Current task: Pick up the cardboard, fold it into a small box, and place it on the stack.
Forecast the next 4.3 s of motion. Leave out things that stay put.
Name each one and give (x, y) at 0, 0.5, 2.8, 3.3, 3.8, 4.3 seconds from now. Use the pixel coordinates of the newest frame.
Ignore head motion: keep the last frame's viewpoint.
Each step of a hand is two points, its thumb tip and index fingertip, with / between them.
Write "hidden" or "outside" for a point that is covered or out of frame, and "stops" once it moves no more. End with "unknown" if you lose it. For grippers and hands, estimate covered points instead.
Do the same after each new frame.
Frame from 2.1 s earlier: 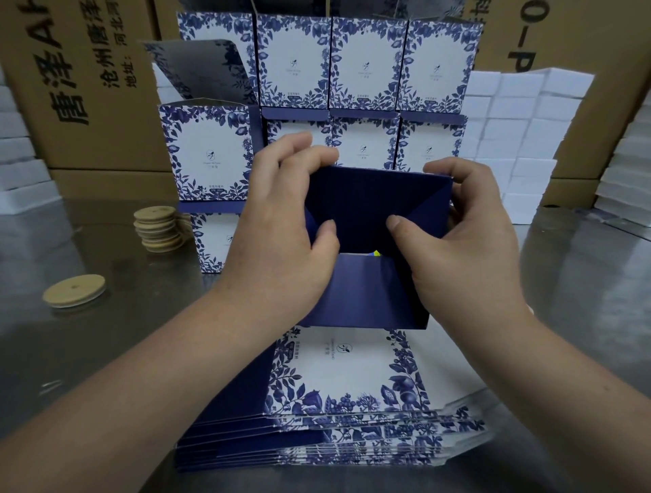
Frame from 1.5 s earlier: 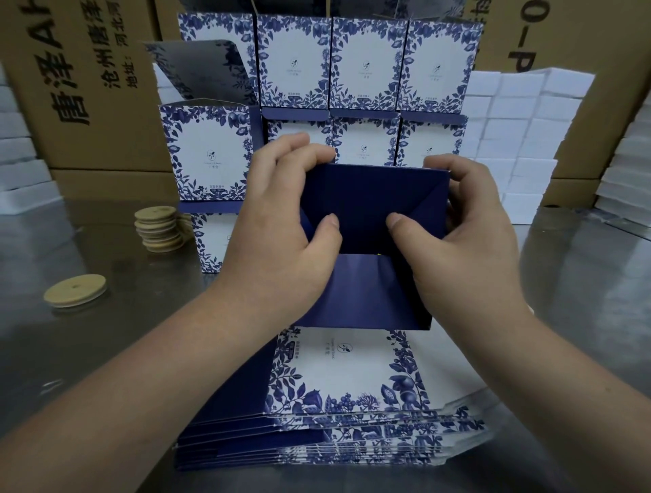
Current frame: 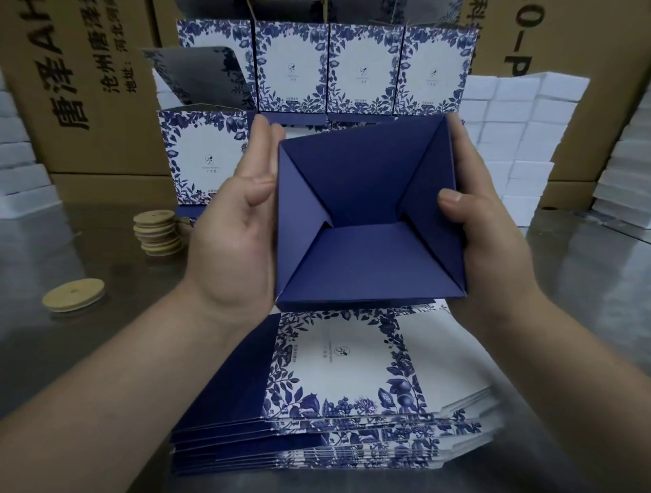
blue and white floral cardboard box: (368, 215) (372, 209) (382, 210) (412, 261) (424, 208) (396, 235)
right hand: (432, 200)/(437, 109) (444, 199)/(443, 106) (451, 148)/(422, 113) (456, 178)/(471, 203) (466, 161)/(430, 160) (465, 153)/(446, 179)

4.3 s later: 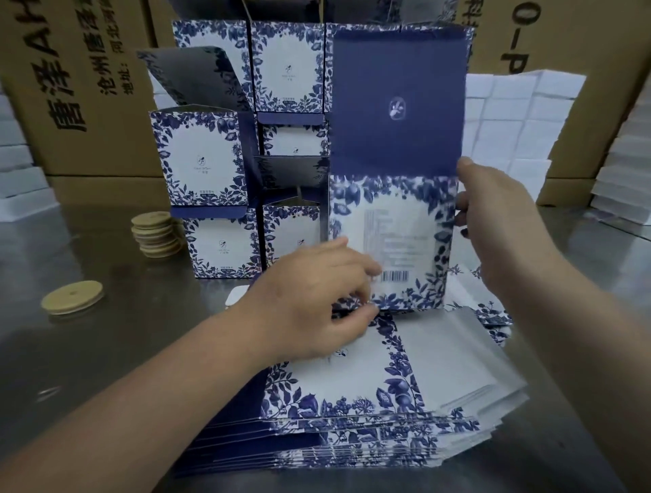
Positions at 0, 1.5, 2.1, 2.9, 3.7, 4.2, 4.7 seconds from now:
blue and white floral cardboard box: (393, 234) (371, 262) stops
left hand: (375, 299)/(360, 298) (311, 193)/(313, 236) (311, 198)/(298, 240) (326, 211)/(328, 212) (322, 214)/(332, 203) (321, 212)/(333, 205) (319, 213)/(336, 212)
right hand: (460, 151)/(443, 178) (418, 172)/(411, 220) (407, 182)/(418, 229) (396, 192)/(391, 200) (399, 195)/(403, 206) (399, 195)/(407, 200) (404, 195)/(415, 184)

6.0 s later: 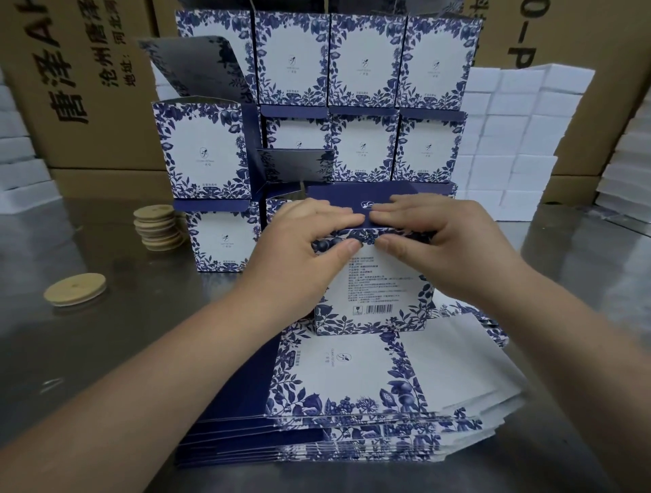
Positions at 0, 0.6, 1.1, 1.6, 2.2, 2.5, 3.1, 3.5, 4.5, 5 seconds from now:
blue and white floral cardboard box: (373, 262) (373, 262) (372, 260) (360, 262) (363, 259) (366, 262) (356, 253) (354, 246) (336, 246) (308, 199)
left hand: (355, 237)/(364, 198) (357, 233)/(369, 208) (340, 220)/(360, 207) (349, 227)/(360, 209) (357, 218)/(369, 209) (350, 219)/(359, 210) (285, 191)/(315, 219) (283, 216)/(286, 199) (326, 218)/(305, 188) (299, 168)/(270, 143)
right hand: (370, 236)/(361, 204) (370, 233)/(360, 204) (407, 226)/(400, 190) (397, 229)/(402, 213) (403, 204)/(394, 186) (426, 191)/(412, 179) (414, 222)/(427, 189) (381, 237)/(408, 225) (365, 251)/(382, 199) (337, 317)/(347, 280)

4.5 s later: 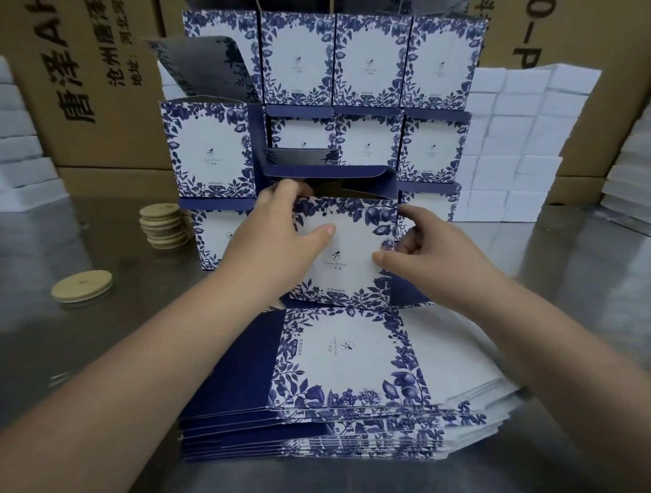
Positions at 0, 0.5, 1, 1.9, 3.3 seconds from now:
blue and white floral cardboard box: (341, 244) (314, 197) (319, 35) (300, 147) (300, 147)
left hand: (331, 216)/(311, 187) (304, 166)/(276, 142) (304, 2)/outside (309, 177)/(303, 180) (389, 309)/(375, 314)
right hand: (369, 250)/(386, 198) (341, 315)/(351, 278) (338, 317)/(343, 281) (337, 315)/(343, 281) (371, 279)/(362, 261)

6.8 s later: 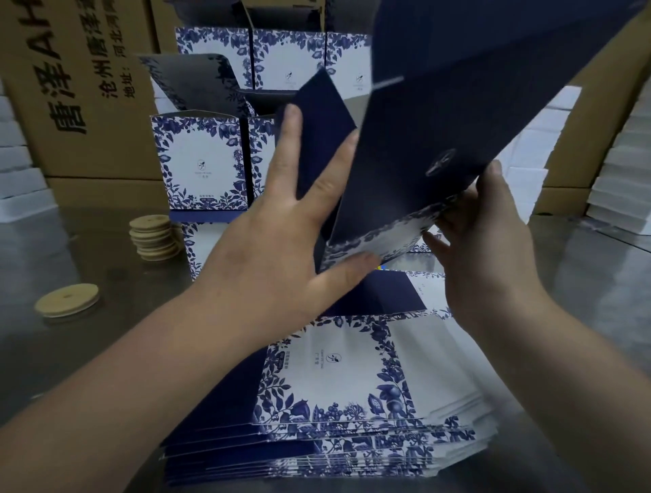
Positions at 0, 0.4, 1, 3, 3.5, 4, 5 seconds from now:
blue and white floral cardboard box: hidden (361, 193) (285, 114) hidden (347, 200) (384, 197) (355, 219)

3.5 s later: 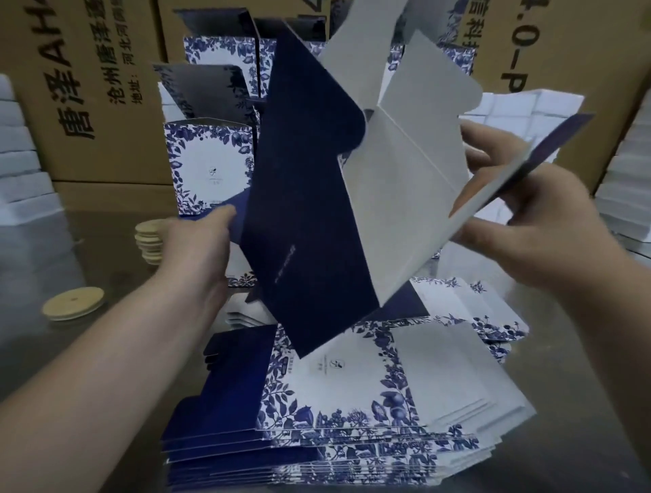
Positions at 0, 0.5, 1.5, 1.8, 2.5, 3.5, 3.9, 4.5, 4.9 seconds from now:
blue and white floral cardboard box: (351, 208) (389, 208) (360, 228) (365, 232) (370, 227) (363, 233) (357, 234) (379, 230) (384, 233)
left hand: (231, 205)/(216, 196) (236, 144)/(245, 120) (294, 168)/(312, 196) (268, 183)/(270, 231) (292, 187)/(326, 168) (292, 203)/(284, 246) (307, 213)/(306, 230) (333, 229)/(308, 171) (337, 238)/(327, 188)
right hand: (435, 221)/(424, 149) (497, 195)/(479, 187) (444, 191)/(401, 240) (468, 179)/(421, 235) (448, 179)/(433, 239) (432, 201)/(397, 176) (420, 217)/(401, 186) (422, 199)/(445, 133) (467, 176)/(466, 151)

